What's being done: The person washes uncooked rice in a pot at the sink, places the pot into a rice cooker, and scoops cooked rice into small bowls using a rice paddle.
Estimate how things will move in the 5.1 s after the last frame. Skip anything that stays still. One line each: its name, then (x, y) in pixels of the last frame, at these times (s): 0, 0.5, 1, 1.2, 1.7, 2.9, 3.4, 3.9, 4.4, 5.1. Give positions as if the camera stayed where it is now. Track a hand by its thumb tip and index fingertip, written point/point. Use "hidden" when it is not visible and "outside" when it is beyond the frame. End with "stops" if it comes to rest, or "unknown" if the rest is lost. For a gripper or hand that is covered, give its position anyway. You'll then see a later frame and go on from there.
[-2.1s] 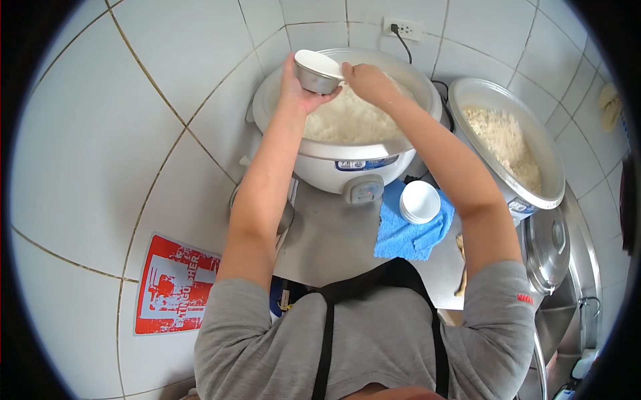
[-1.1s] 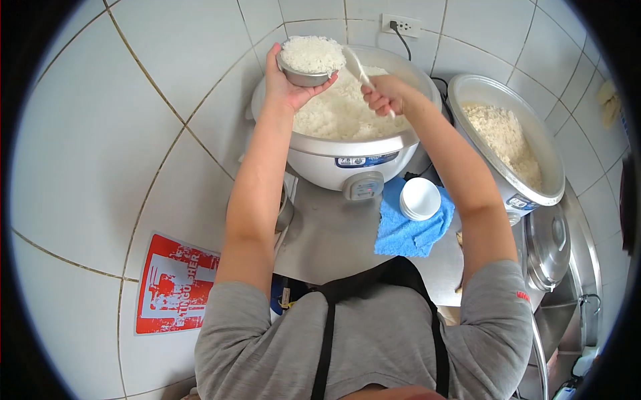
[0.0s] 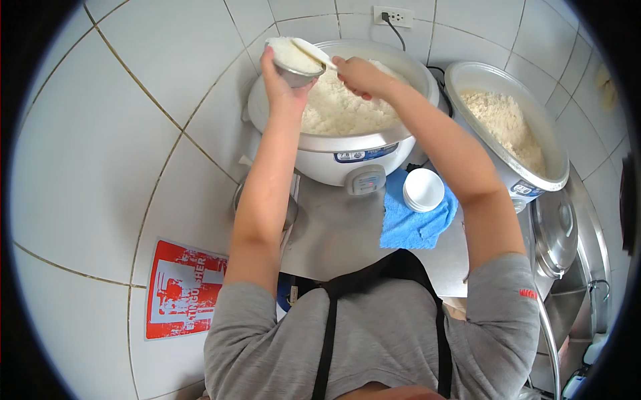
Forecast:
white rice paddle: (320, 57) (311, 69) (339, 61) (313, 80) (351, 90) (516, 263) (522, 253) (518, 257) (525, 253) (411, 205)
small metal bowl: (296, 65) (300, 82) (291, 72) (274, 64) (335, 117) (516, 262) (519, 255) stops
left hand: (268, 49)/(281, 43) (271, 54)/(301, 57) (263, 56)/(282, 54) (265, 59)/(249, 55) (287, 101)/(325, 74) (518, 243)/(519, 245) (517, 243)/(510, 236) (513, 247)/(507, 252) (506, 252)/(499, 251) (259, 197)/(259, 195)
right hand: (335, 55)/(344, 78) (330, 60)/(341, 78) (336, 72)/(341, 86) (318, 81)/(319, 99) (375, 91)/(385, 121) (519, 273)/(514, 281) (526, 262)/(518, 271) (524, 258)/(522, 264) (533, 260)/(529, 268) (423, 225)/(423, 224)

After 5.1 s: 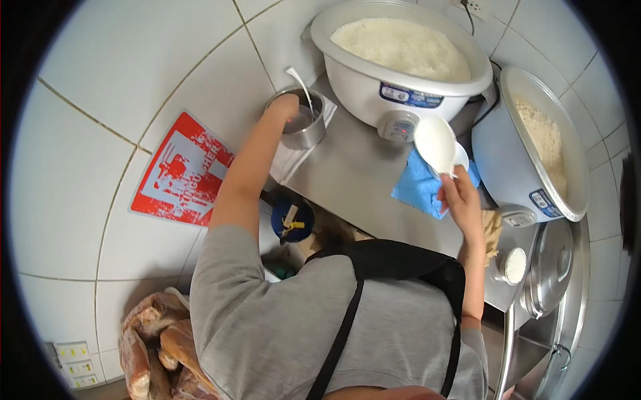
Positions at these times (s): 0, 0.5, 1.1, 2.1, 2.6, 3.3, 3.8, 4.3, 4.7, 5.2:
white rice paddle: (439, 155) (326, 84) (312, 72) (267, 95) (252, 59) (406, 15) (364, 18) (358, 33) (390, 9) (387, 21)
small metal bowl: (298, 119) (292, 114) (277, 87) (274, 109) (268, 64) (304, 90) (330, 89) (327, 87) stops
left hand: (293, 111)/(292, 110) (287, 106)/(286, 100) (257, 93)/(256, 87) (263, 115)/(253, 108) (285, 75)/(268, 40) (275, 81)/(306, 79) (300, 82)/(335, 77) unknown
right hand: (444, 178)/(444, 178) (326, 106)/(327, 109) (314, 90)/(317, 95) (292, 96)/(287, 85) (282, 46)/(274, 39) (411, 9)/(411, 11) (380, 11)/(371, 11) (372, 29)/(361, 31) (406, 9)/(393, 9) (400, 24)/(388, 21)

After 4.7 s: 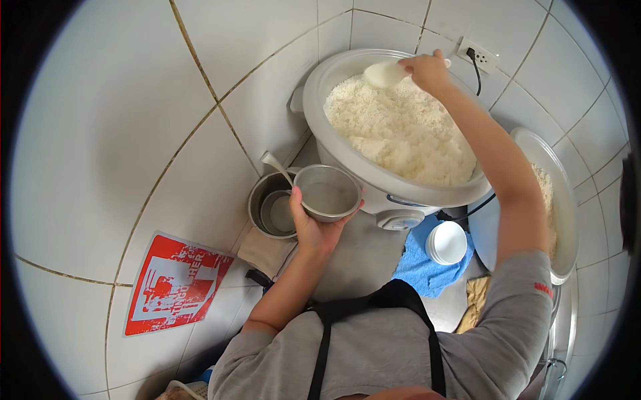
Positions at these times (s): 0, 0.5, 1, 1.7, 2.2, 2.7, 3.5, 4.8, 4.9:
white rice paddle: (397, 71) (390, 86) (389, 136) (429, 132) (431, 63) (407, 94) (434, 123) (417, 77) (415, 82)
small metal bowl: (327, 193) (325, 193) (291, 202) (317, 111) (406, 91) (352, 89) (347, 94) (390, 89) (391, 90)
left hand: (292, 186)/(334, 173) (291, 185)/(332, 173) (247, 203)/(287, 177) (332, 92)/(290, 81) (374, 63)/(396, 72) (313, 64)/(350, 71) (327, 56)/(347, 71) (365, 63)/(398, 74) (366, 61)/(399, 74)
right hand: (415, 73)/(400, 70) (405, 90)/(391, 85) (410, 135)/(393, 132) (438, 128)/(441, 133) (460, 40)/(462, 41) (423, 105)/(413, 103) (442, 123)/(445, 129) (457, 112)/(439, 86) (455, 115)/(440, 89)

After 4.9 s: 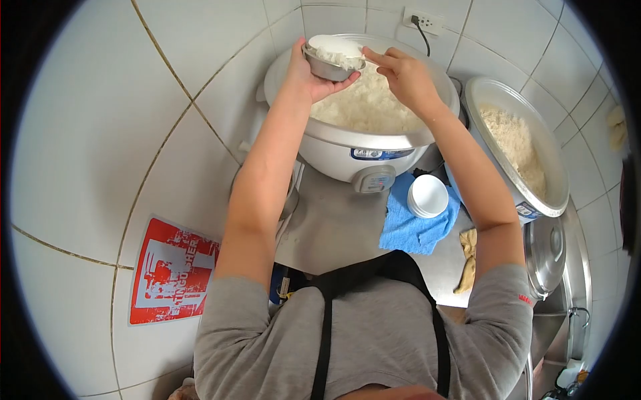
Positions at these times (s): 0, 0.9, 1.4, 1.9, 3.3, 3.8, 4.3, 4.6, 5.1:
white rice paddle: (346, 48) (379, 49) (348, 49) (375, 50) (340, 43) (340, 42) (326, 48) (358, 39) (344, 75)
small metal bowl: (333, 62) (337, 59) (335, 56) (337, 65) (324, 41) (328, 50) (323, 57) (326, 53) (337, 78)
left hand: (305, 43)/(337, 48) (312, 33)/(341, 41) (302, 31)/(332, 39) (308, 30)/(337, 44) (295, 30)/(297, 21) (294, 33)/(315, 25) (291, 26)/(316, 28) (291, 23)/(327, 26) (300, 48)/(326, 45)
right hand: (389, 66)/(369, 48) (383, 59)/(389, 75) (374, 58)/(377, 72) (377, 62)/(390, 77) (354, 52)/(359, 76) (355, 49)/(361, 76) (348, 65)/(349, 76) (369, 54)/(373, 75) (363, 104)/(364, 103)

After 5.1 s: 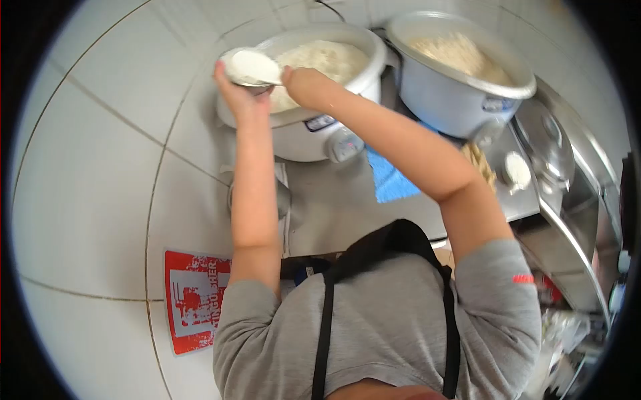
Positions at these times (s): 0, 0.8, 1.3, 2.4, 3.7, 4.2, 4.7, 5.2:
white rice paddle: (264, 70) (551, 163) (496, 198) (474, 147) (220, 168) (202, 162) (228, 186) (214, 73)
small metal bowl: (248, 73) (489, 180) (496, 190) (491, 187) stops
small metal bowl: hidden hidden hidden hidden (227, 192) (215, 185) (233, 203) (234, 183)
left hand: (217, 67)/(239, 56) (473, 158)/(485, 163) (478, 167)/(478, 170) (253, 185)/(254, 191) (237, 191)/(213, 185) (228, 186)/(194, 174) (215, 194)/(215, 189) (227, 200)/(216, 179)
right hand: (289, 83)/(292, 83) (554, 169)/(547, 190) (503, 211)/(507, 219) (481, 168)/(484, 171) (238, 179)/(240, 171) (223, 168)/(224, 160) (247, 183)/(239, 177) (232, 79)/(230, 72)

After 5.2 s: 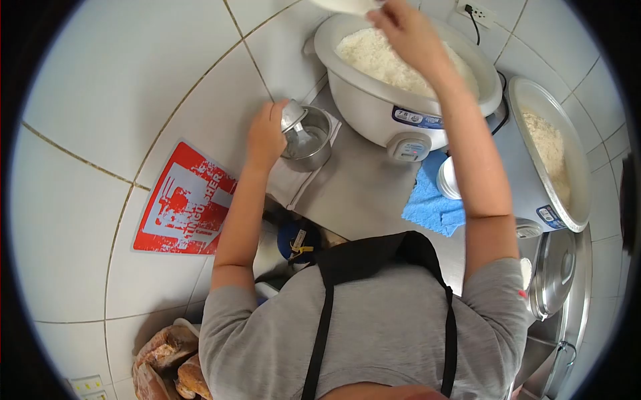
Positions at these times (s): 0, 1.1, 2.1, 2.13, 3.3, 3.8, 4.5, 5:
white rice paddle: (353, 4) (436, 82) (428, 7) (424, 6) (384, 65) (441, 51) (443, 6) (416, 14)
small metal bowl: (291, 116) (278, 110) (412, 26) (411, 25) (362, 13) (356, 27) (384, 20) (388, 20)
left hand: (274, 127)/(276, 101) (240, 114)/(278, 92) (384, 0)/(404, 15) outside/(403, 13) outside/(356, 10) outside/(355, 13) outside/(386, 11) outside/(392, 7)
right hand: (367, 22)/(367, 14) (460, 86)/(446, 82) outside outside (407, 70)/(398, 69) (452, 57)/(454, 60) (455, 29)/(452, 29) (438, 26)/(443, 47)

